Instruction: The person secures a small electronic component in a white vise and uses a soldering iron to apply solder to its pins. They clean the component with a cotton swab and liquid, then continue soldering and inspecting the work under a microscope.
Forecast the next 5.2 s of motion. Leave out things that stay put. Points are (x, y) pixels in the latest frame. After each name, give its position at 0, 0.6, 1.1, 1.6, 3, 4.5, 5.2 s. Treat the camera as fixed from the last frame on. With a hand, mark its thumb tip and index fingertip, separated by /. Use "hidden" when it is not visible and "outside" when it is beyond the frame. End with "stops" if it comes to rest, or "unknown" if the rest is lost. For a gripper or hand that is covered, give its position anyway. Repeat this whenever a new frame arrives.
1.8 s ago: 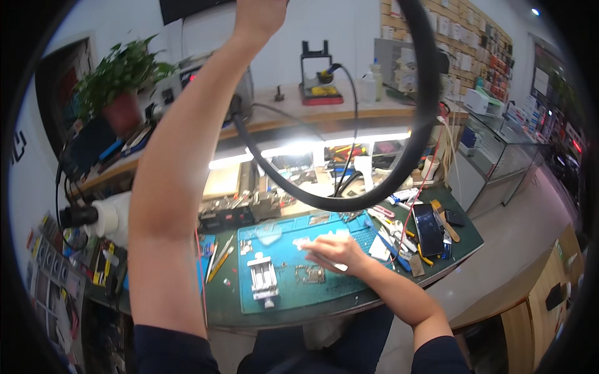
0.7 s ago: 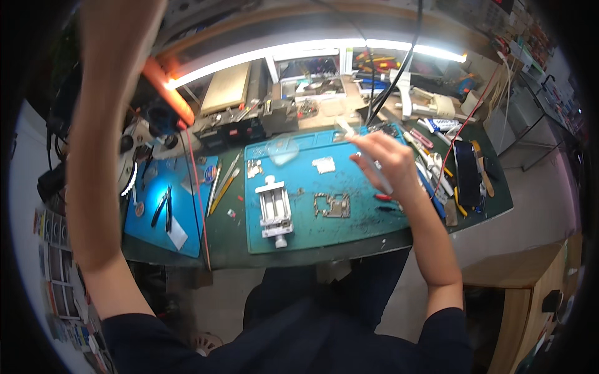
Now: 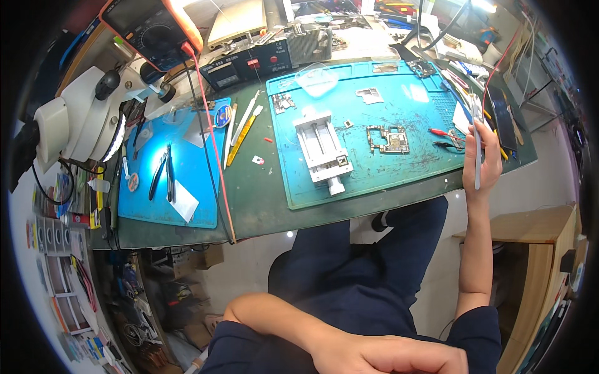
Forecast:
white metal vise: (322, 150) (322, 150) (308, 167) (312, 178) (314, 173) (314, 180) (315, 181)
long metal tweezers: (477, 142) (486, 151) (482, 151) (486, 154) (410, 180) (385, 187) (385, 187)
left hand: outside (281, 148)/(315, 117) (276, 175)/(298, 131) (282, 198)/(290, 150) (284, 185)/(291, 143) (283, 199)/(291, 148) unknown
right hand: (468, 135)/(475, 123) (480, 140)/(486, 129) (478, 139)/(482, 127) (482, 141)/(487, 127) (390, 188)/(393, 170) (356, 200)/(369, 188) (357, 200)/(370, 189)

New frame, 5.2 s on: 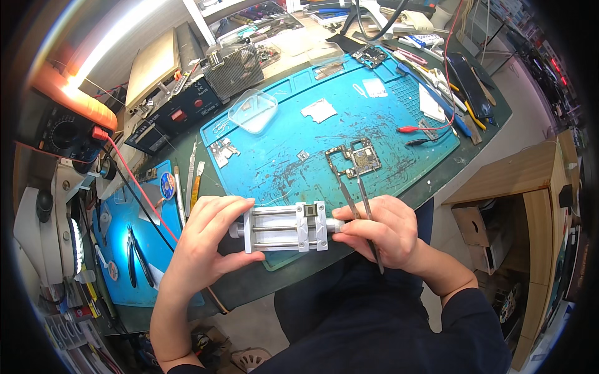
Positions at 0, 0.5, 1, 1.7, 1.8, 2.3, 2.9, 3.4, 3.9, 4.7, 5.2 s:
white metal vise: (285, 227) (286, 227) (285, 227) (285, 227) (285, 227) (285, 227) (287, 230) (288, 230) (288, 230) (291, 218) (303, 205)
long metal tweezers: (364, 215) (365, 217) (368, 217) (364, 215) (363, 215) (365, 215) (368, 215) (366, 215) (366, 215) (427, 144) (395, 108)
right hand: (337, 236)/(348, 224) (340, 236)/(345, 226) (340, 236)/(345, 228) (338, 235)/(345, 229) (338, 235)/(345, 230) (342, 232)/(342, 228) (339, 234)/(345, 224) (341, 229)/(344, 217) (342, 231)/(343, 217) (407, 159)/(416, 124) (400, 100)/(381, 81)

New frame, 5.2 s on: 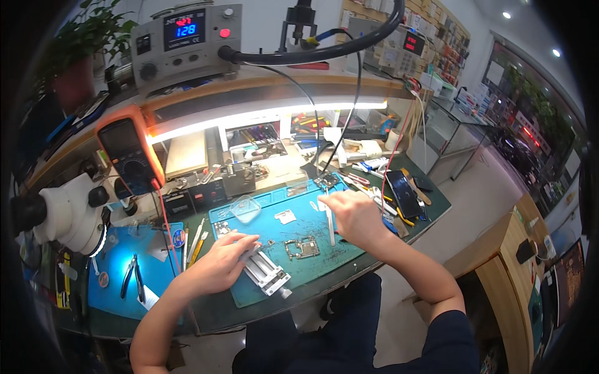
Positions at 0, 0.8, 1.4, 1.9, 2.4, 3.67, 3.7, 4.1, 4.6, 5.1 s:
yellow and blue soldering iron: (312, 41) (353, 20) (443, 170) (434, 206) (397, 244) (319, 259) (322, 258) (308, 257) (331, 248) (321, 251)
small spool of copper solder wick: (103, 280) (103, 280) (103, 280) (101, 287) (190, 328) (277, 316) (271, 315) (236, 310) (243, 299) (245, 307)
left hand: (245, 261)/(257, 240) (188, 287)/(188, 272) (122, 295)/(121, 284) (106, 287)/(102, 278) (186, 304)/(200, 308) (281, 313)/(282, 303) (274, 310)/(273, 302) (249, 298)/(245, 295) (248, 286)/(246, 281) (258, 294)/(256, 285)
right hand: (335, 211)/(324, 199) (334, 19)/(333, 29) (457, 177)/(446, 161) (450, 215)/(439, 194) (414, 260)/(404, 231) (307, 301)/(309, 277) (305, 298)/(307, 276) (286, 289)/(292, 274) (359, 274)/(335, 245) (308, 292)/(305, 264)

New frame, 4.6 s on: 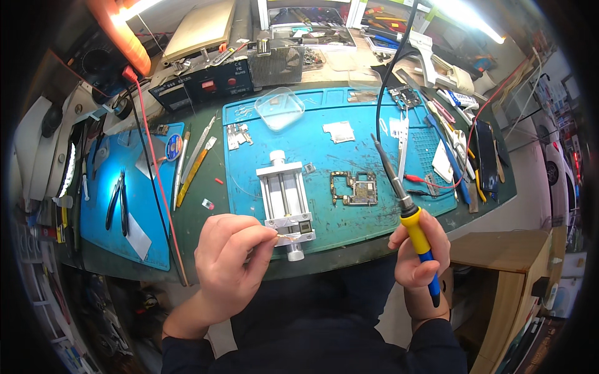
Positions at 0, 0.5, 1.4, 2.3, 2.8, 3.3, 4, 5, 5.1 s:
yellow and blue soldering iron: (412, 220) (400, 224) (343, 230) (451, 332) (403, 256) (391, 263) (381, 263) hidden hidden
small spool of copper solder wick: (253, 254) (252, 270) (278, 284) (239, 244) (259, 250) (261, 257) (266, 259) (254, 250) (250, 251)
left hand: (264, 233)/(263, 230) (277, 250)/(276, 244) (291, 278)/(295, 272) (264, 228)/(260, 226) (279, 234)/(280, 230) (280, 241)/(282, 234) (280, 244)/(285, 237) (275, 235)/(269, 235) (273, 235)/(265, 235)
right hand: (431, 273)/(413, 207) (352, 270)/(364, 232) (323, 271)/(324, 248) (452, 346)/(459, 322) (407, 259)/(404, 241) (399, 270)/(390, 253) (392, 271)/(382, 256) unknown

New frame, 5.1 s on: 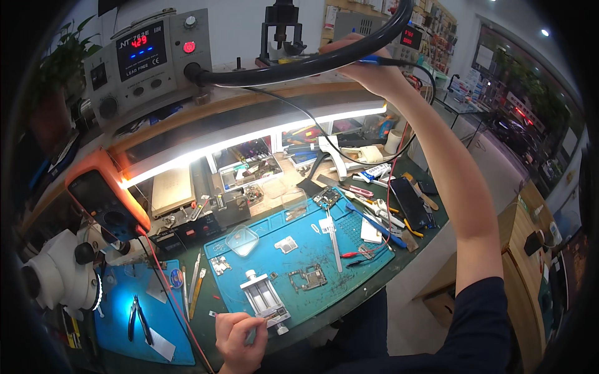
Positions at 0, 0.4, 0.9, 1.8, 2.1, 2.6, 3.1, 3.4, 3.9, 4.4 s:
yellow and blue soldering iron: (348, 59) (363, 44) (366, 119) (339, 317) (338, 319) (365, 63) (359, 54) (365, 49) (346, 305) (338, 321)
small spool of copper solder wick: (251, 337) (251, 336) (250, 333) (262, 339) (264, 341) (262, 331) (260, 330) (260, 329) (262, 334) (263, 339)
left hand: (262, 323)/(257, 323) (263, 322)/(259, 322) (261, 321)/(258, 318) (271, 328)/(270, 321) stops
right hand: (329, 63)/(325, 52) (345, 40)/(340, 47) (339, 35)/(334, 44) (346, 320)/(340, 312) (347, 323)/(341, 314) (369, 58)/(363, 65) (352, 47)/(350, 55) (362, 42)/(359, 49) (338, 321)/(343, 295) (343, 326)/(338, 316)

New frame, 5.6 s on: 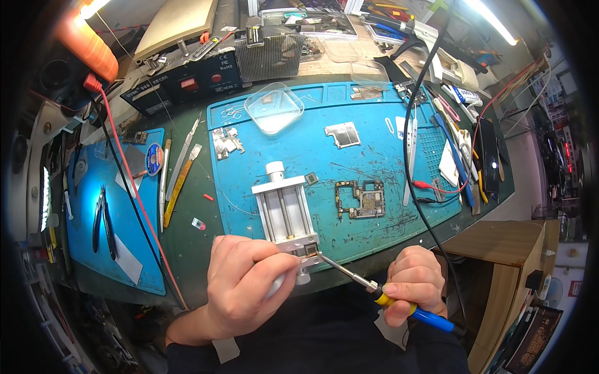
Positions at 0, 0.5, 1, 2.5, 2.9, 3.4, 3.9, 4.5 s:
small spool of copper solder wick: (275, 285) (275, 285) (277, 287) (264, 279) (268, 281) (268, 281) (263, 284) (267, 282)
left hand: (287, 265)/(292, 260) (283, 263)/(290, 261) (284, 261)/(291, 259) (277, 258)/(278, 252) (280, 261)/(283, 253) stops
right hand: (386, 310)/(385, 288) (385, 307)/(383, 288) (383, 306)/(382, 287) (377, 301)/(376, 281) stops

